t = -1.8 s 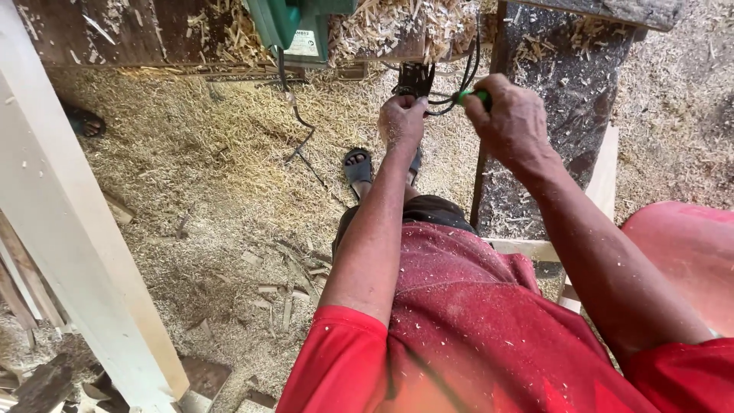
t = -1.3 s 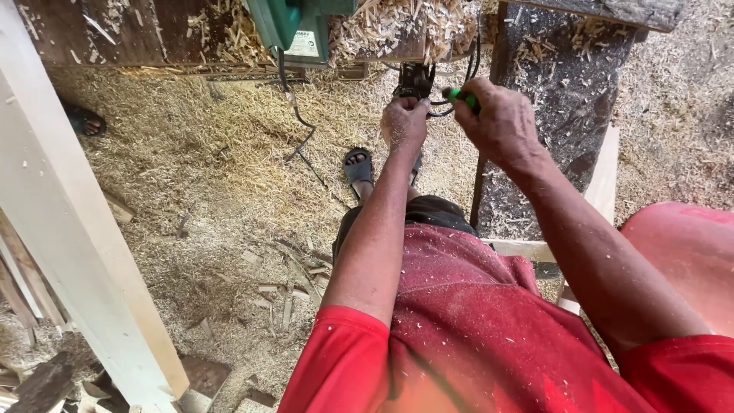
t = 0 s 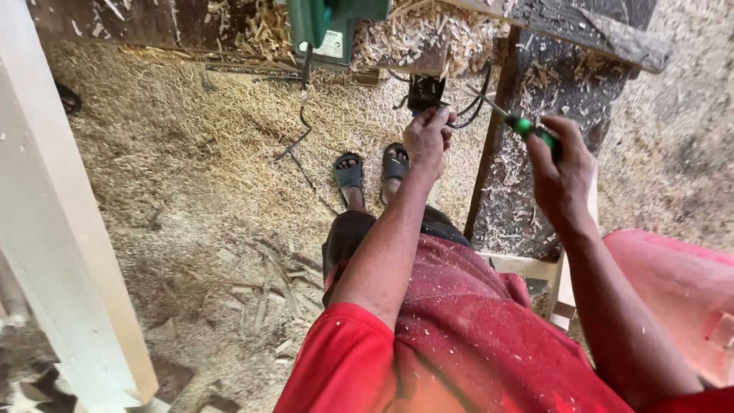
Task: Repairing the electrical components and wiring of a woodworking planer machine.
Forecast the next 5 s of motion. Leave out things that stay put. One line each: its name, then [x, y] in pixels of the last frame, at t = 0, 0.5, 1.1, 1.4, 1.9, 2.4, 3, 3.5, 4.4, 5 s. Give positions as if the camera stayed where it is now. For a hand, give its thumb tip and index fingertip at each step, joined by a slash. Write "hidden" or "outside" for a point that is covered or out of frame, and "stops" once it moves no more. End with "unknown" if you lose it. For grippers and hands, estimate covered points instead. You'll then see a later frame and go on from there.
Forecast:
green and black screwdriver: [518, 124] [518, 165] [463, 130] [456, 125] [442, 120] [437, 124] [444, 128] [458, 113] [459, 121] [465, 100]
left hand: [445, 109]/[447, 110] [442, 103]/[447, 105] [449, 100]/[454, 97] [447, 97]/[457, 115] [444, 104]/[455, 119] [441, 104]/[453, 107] [435, 101]/[447, 105] [432, 104]/[444, 106] stops
right hand: [536, 138]/[543, 126] [532, 184]/[540, 171] [466, 140]/[480, 134] [460, 135]/[474, 132] [449, 127]/[458, 124] [444, 131]/[454, 131] [452, 133]/[462, 133] [462, 118]/[471, 119] [468, 116]/[471, 117] [479, 112]/[481, 95]

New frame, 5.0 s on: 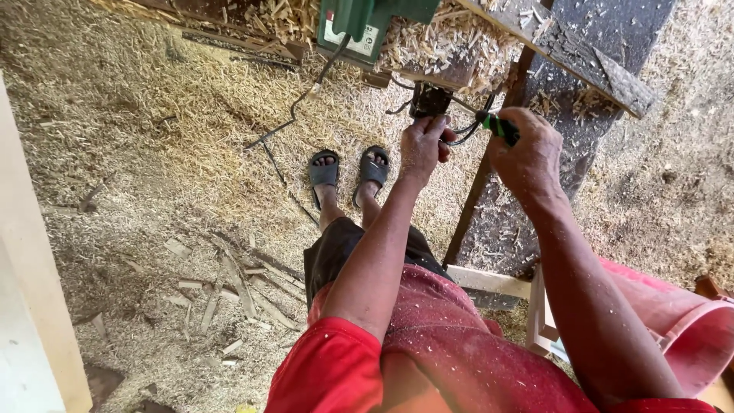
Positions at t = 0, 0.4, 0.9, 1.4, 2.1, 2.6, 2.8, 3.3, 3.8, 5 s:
green and black screwdriver: [485, 119] [485, 117] [481, 121] [480, 118] [489, 119] [472, 109] [465, 103] [476, 113] [476, 109] [498, 133]
left hand: [442, 117]/[452, 120] [441, 118]/[451, 120] [442, 118]/[451, 120] [443, 117]/[451, 121] [442, 117]/[450, 124] [442, 116]/[450, 124] [441, 116]/[449, 122] [443, 116]/[451, 125] [444, 116]/[452, 126] [439, 130]/[441, 131]
right hand: [498, 133]/[502, 117] [496, 132]/[504, 118] [488, 133]/[496, 122] [485, 131]/[494, 119] [499, 124]/[509, 117] [475, 114]/[482, 110] [471, 105]/[474, 103] [485, 112]/[493, 108] [486, 113]/[493, 110] [517, 136]/[523, 135]

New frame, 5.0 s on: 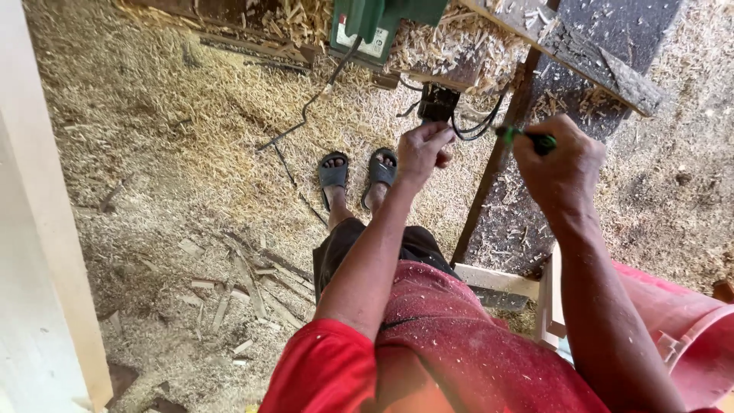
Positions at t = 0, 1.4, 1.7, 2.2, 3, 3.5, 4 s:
green and black screwdriver: [506, 134] hidden hidden hidden hidden [421, 198] [421, 198]
left hand: [447, 132]/[449, 133] [277, 302]/[278, 297] [272, 379]/[271, 373] [246, 367]/[247, 357] [318, 313]/[309, 304] [422, 278]/[408, 271] [391, 288]/[374, 281]
right hand: [525, 135]/[530, 135] [614, 243]/[608, 232] [479, 304]/[469, 304] [417, 350]/[419, 347] [448, 321]/[441, 321] [443, 269]/[438, 265] [401, 219]/[401, 204]

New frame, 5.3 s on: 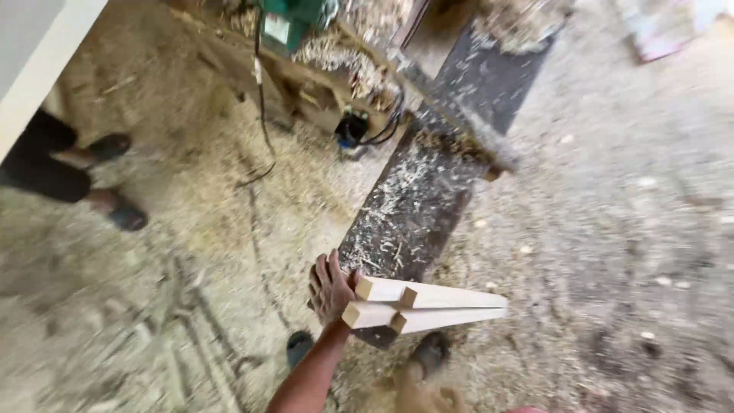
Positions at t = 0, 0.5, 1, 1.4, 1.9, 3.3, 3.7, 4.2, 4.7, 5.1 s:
green and black screwdriver: hidden hidden hidden hidden [385, 408] [453, 194] [418, 173] [385, 152] [376, 154] [373, 152]
left hand: [361, 269]/[333, 248] [380, 326]/[383, 324] [363, 394]/[361, 383] outside outside [207, 372]/[220, 378] [204, 363]/[214, 369] [197, 358]/[209, 368] [191, 368]/[206, 376] [192, 371]/[204, 379]

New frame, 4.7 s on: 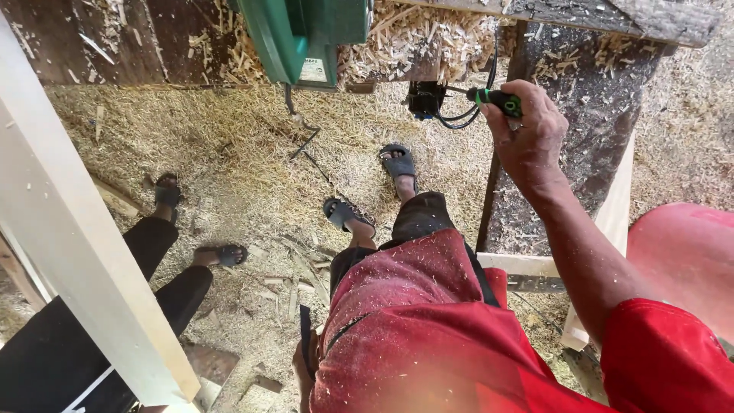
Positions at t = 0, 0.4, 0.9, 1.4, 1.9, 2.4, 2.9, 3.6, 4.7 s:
green and black screwdriver: [479, 95] [476, 95] [475, 98] [470, 101] [467, 102] [464, 104] [460, 94] [471, 92] [478, 90]
left hand: [300, 337]/[313, 331] [302, 336]/[312, 332] [311, 336]/[315, 333] [311, 336]/[310, 329] [313, 332]/[318, 330] [313, 331]/[320, 332] [316, 335]/[322, 333] [313, 331]/[324, 334] [305, 331]/[314, 327]
right hand: [486, 104]/[505, 91] [480, 102]/[498, 94] [476, 104]/[494, 96] [472, 107]/[486, 100] [460, 114]/[481, 100] [464, 116]/[478, 101] [464, 101]/[477, 93] [474, 98]/[492, 90] [480, 92]/[494, 88]

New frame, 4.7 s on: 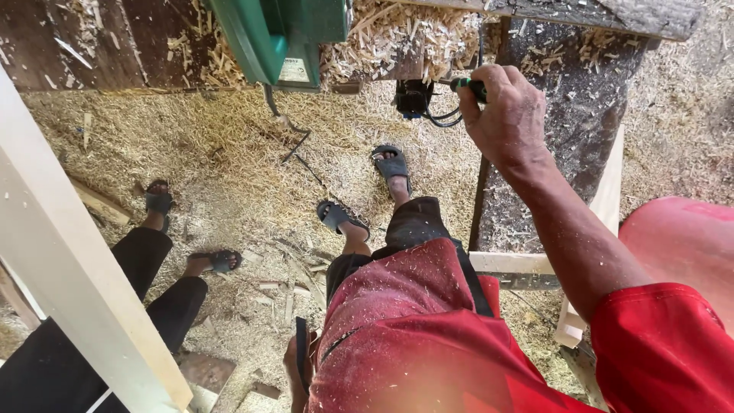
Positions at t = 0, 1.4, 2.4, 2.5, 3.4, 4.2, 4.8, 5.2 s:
green and black screwdriver: [461, 85] [450, 96] [458, 94] [456, 100] [454, 98] [448, 95] [459, 94] [456, 88]
left hand: [299, 333]/[308, 328] [309, 331]/[317, 330] [303, 335]/[317, 328] [308, 331]/[319, 328] [312, 331]/[320, 330] [312, 329]/[323, 326] [340, 233]/[343, 232] [444, 119]/[420, 122]
right hand: [463, 86]/[476, 82] [453, 97]/[467, 94] [462, 102]/[478, 95] [461, 108]/[476, 93] [458, 107]/[471, 97] [455, 105]/[461, 95] [461, 99]/[475, 97] [459, 91]/[473, 89]

